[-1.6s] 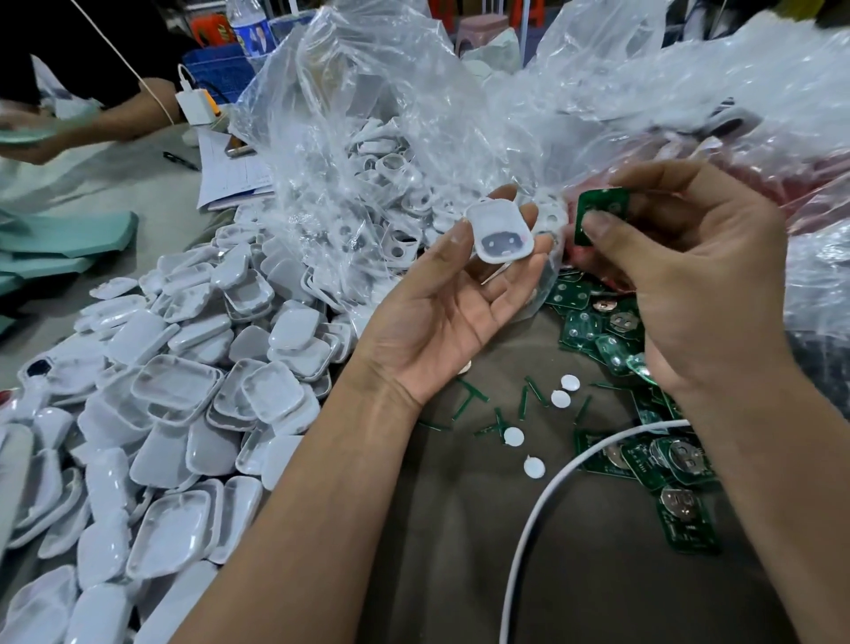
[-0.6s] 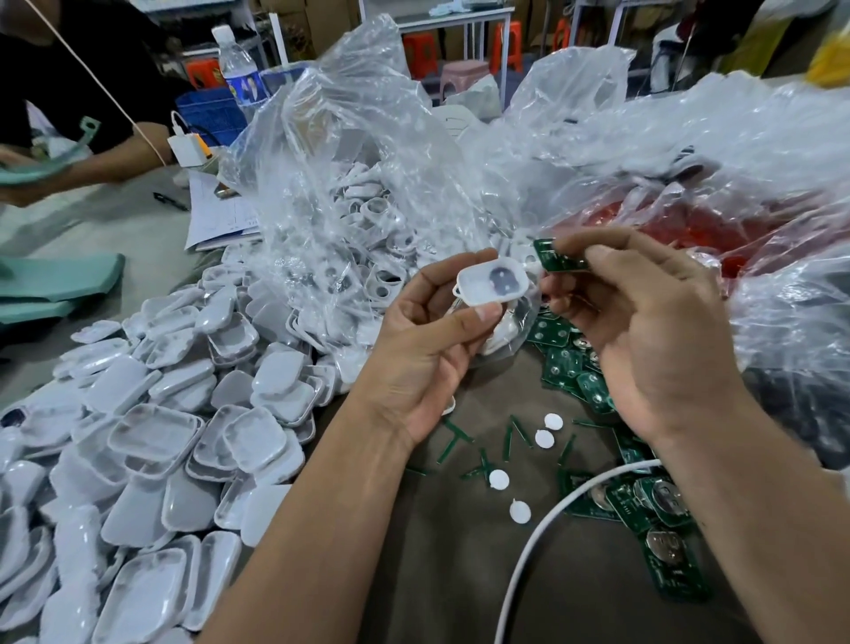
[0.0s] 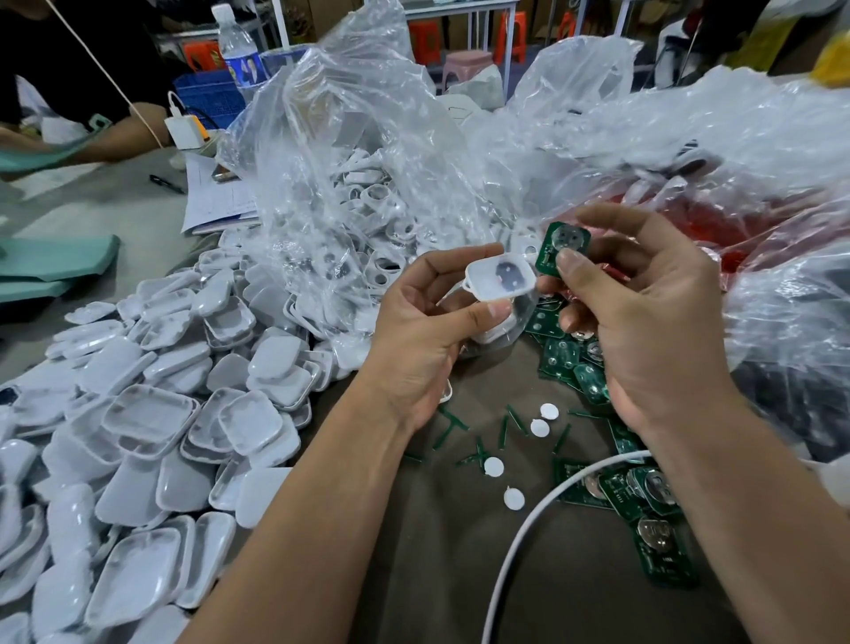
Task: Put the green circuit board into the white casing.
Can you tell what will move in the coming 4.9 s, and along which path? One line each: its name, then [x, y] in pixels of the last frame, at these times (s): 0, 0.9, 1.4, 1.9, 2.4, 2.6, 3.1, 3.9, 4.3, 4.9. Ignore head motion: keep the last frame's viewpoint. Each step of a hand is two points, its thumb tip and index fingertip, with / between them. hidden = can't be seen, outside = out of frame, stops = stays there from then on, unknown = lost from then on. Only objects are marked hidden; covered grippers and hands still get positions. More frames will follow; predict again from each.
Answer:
white plastic casing: [499, 276] [516, 286] [520, 289] [518, 289] [521, 297] [522, 298] [519, 294] [515, 296] [513, 291] [514, 301]
green circuit board with coin battery: [563, 250] [533, 277] [530, 282] [524, 286] [527, 295] [526, 296] [527, 295] [524, 297] [520, 292] [520, 301]
left hand: [508, 316]/[493, 262] [533, 322]/[508, 277] [532, 330]/[506, 283] [533, 331]/[508, 285] [531, 339]/[506, 292] [531, 341]/[506, 293] [525, 332]/[510, 283] [522, 332]/[510, 279] [522, 325]/[510, 272] [522, 340]/[510, 282]
right hand: [561, 260]/[572, 223] [544, 262]/[547, 254] [543, 262]/[551, 255] [527, 267]/[541, 264] [524, 281]/[546, 277] [525, 283]/[550, 280] [524, 287]/[528, 276] [517, 304]/[524, 286] [519, 299]/[523, 282] [516, 309]/[523, 289]

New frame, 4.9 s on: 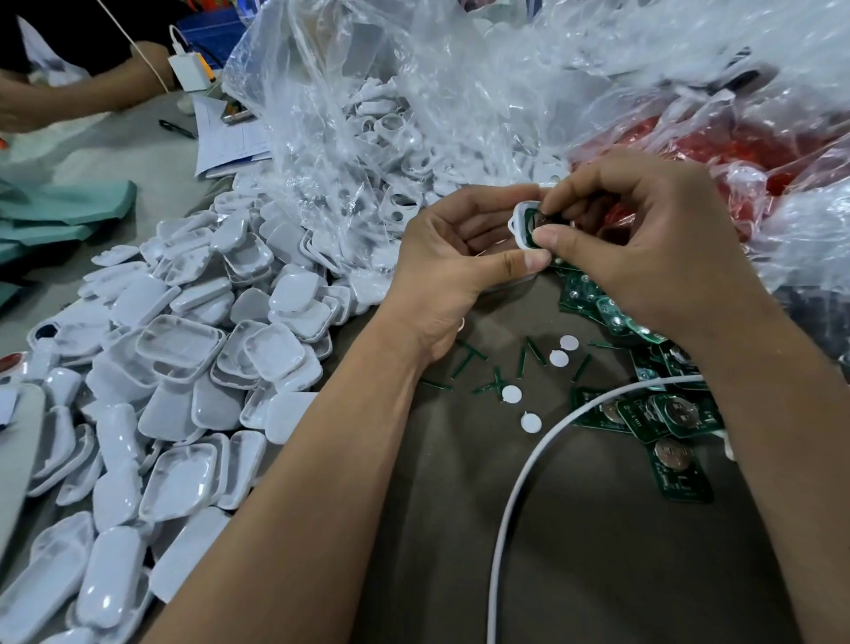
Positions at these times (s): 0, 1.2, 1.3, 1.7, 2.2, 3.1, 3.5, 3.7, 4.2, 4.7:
left hand: [543, 269]/[532, 207] [510, 219]/[541, 211] [510, 219]/[541, 211] [510, 219]/[541, 220] [511, 221]/[543, 221] [511, 219]/[544, 213] [512, 224]/[547, 217] [509, 223]/[546, 216] [509, 222]/[540, 223] [514, 221]/[544, 207]
right hand: [538, 236]/[546, 214] [532, 223]/[541, 202] [532, 222]/[540, 201] [533, 224]/[543, 206] [532, 223]/[547, 207] [535, 219]/[551, 205] [537, 220]/[552, 206] [538, 219]/[551, 205] [533, 228]/[543, 211] [543, 207]/[556, 183]

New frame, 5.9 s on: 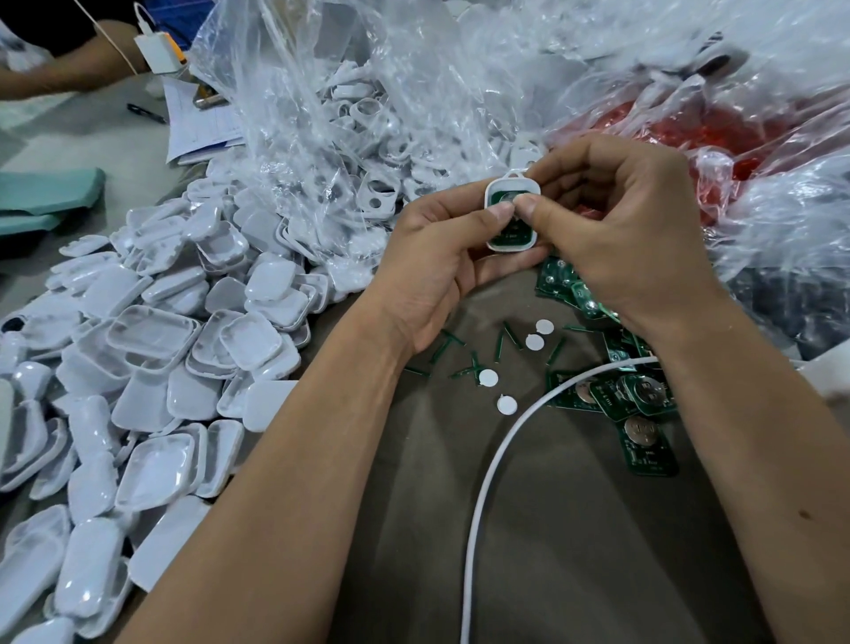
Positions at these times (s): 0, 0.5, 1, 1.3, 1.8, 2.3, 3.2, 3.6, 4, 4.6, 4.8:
white plastic casing: [511, 214] [509, 221] [510, 219] [508, 213] [513, 206] [515, 199] stops
green circuit board with coin battery: [511, 218] [509, 224] [510, 223] [509, 215] [514, 209] [515, 202] [517, 193] [517, 193] [513, 197] stops
left hand: [500, 226]/[523, 205] [496, 227]/[520, 213] [485, 220]/[518, 216] [487, 211]/[517, 204] [491, 207]/[517, 195] [491, 198]/[519, 192] stops
right hand: [518, 199]/[528, 186] [515, 204]/[525, 193] [522, 201]/[529, 184] [515, 199]/[519, 184] [513, 198]/[523, 179] [514, 191]/[531, 170] [524, 178]/[542, 169] [523, 180]/[538, 171] [518, 186]/[536, 177] [513, 192]/[534, 172] [514, 194]/[532, 171]

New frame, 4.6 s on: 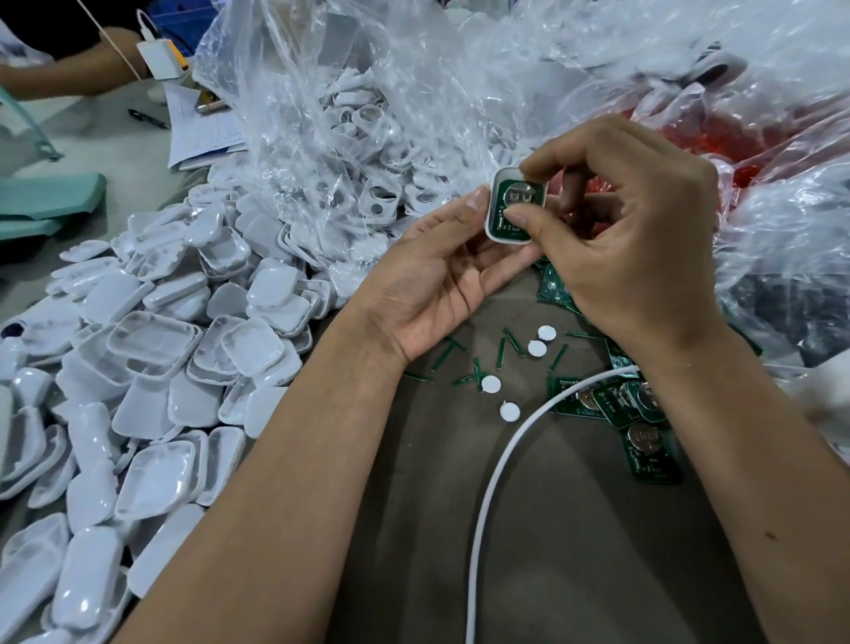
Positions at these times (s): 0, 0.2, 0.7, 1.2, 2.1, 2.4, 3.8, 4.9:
white plastic casing: [515, 206] [514, 206] [514, 207] [514, 208] [504, 202] [505, 200] [412, 127] [429, 162]
green circuit board with coin battery: [517, 210] [516, 210] [515, 211] [515, 212] [506, 204] [506, 203] [413, 129] [430, 163]
white plastic lid: hidden hidden hidden hidden hidden hidden [411, 306] [501, 183]
left hand: [488, 204]/[518, 203] [491, 204]/[521, 205] [487, 203]/[522, 206] [486, 206]/[521, 208] [484, 205]/[511, 202] [483, 202]/[513, 200] [392, 140]/[427, 120] [413, 167]/[432, 139]
right hand: [516, 199]/[536, 179] [517, 201]/[535, 178] [513, 200]/[538, 164] [513, 202]/[546, 155] [528, 176]/[530, 195] [530, 175]/[528, 195] [519, 169]/[506, 170] [521, 174]/[504, 157]

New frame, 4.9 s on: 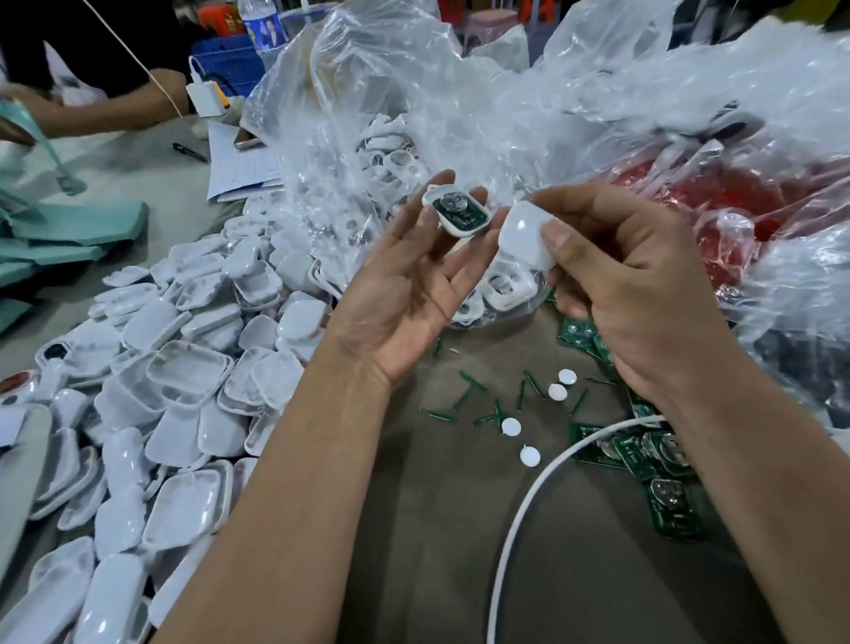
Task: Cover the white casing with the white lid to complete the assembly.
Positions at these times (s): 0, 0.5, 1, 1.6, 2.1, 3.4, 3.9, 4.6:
white plastic casing: [458, 210] [490, 226] [508, 235] [524, 240] [541, 247] [543, 247] [541, 246] [550, 242]
green circuit board with coin battery: [460, 211] [493, 227] [511, 232] [527, 239] [544, 246] [546, 246] [544, 244] [553, 242]
white plastic lid: [529, 235] [555, 216] [582, 207] [589, 209] [621, 263] [618, 257] [619, 257] [628, 256]
left hand: [443, 214]/[462, 188] [477, 227]/[500, 213] [501, 253]/[500, 219] [524, 279]/[514, 227] [537, 294]/[531, 233] [538, 286]/[530, 236] [527, 265]/[523, 234] [550, 285]/[536, 224]
right hand: [548, 226]/[532, 210] [568, 208]/[555, 190] [590, 211]/[596, 193] [592, 210]/[608, 200] [624, 247]/[601, 243] [549, 232]/[562, 253] [547, 228]/[566, 255] [557, 223]/[579, 251]

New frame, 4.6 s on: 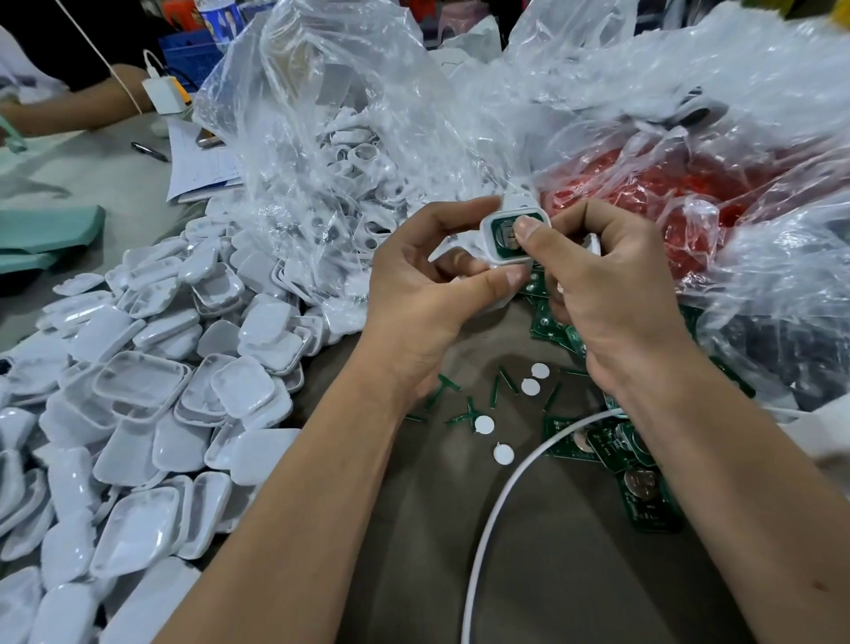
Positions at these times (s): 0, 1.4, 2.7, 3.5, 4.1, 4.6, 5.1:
white plastic casing: [515, 234] [500, 255] [492, 262] [496, 256] [500, 263] stops
green circuit board with coin battery: [518, 234] [500, 255] [495, 262] [499, 256] hidden hidden hidden
white plastic lid: [592, 246] [581, 253] [602, 232] [540, 224] [506, 252] stops
left hand: [517, 278]/[500, 216] [507, 276]/[490, 230] [503, 289]/[476, 245] [518, 282]/[481, 242] [519, 278]/[489, 252] [521, 287]/[487, 248] [520, 288]/[486, 246]
right hand: [522, 214]/[545, 243] [501, 248]/[500, 229] [534, 207]/[539, 226] [543, 211]/[562, 204] [507, 241]/[521, 228] stops

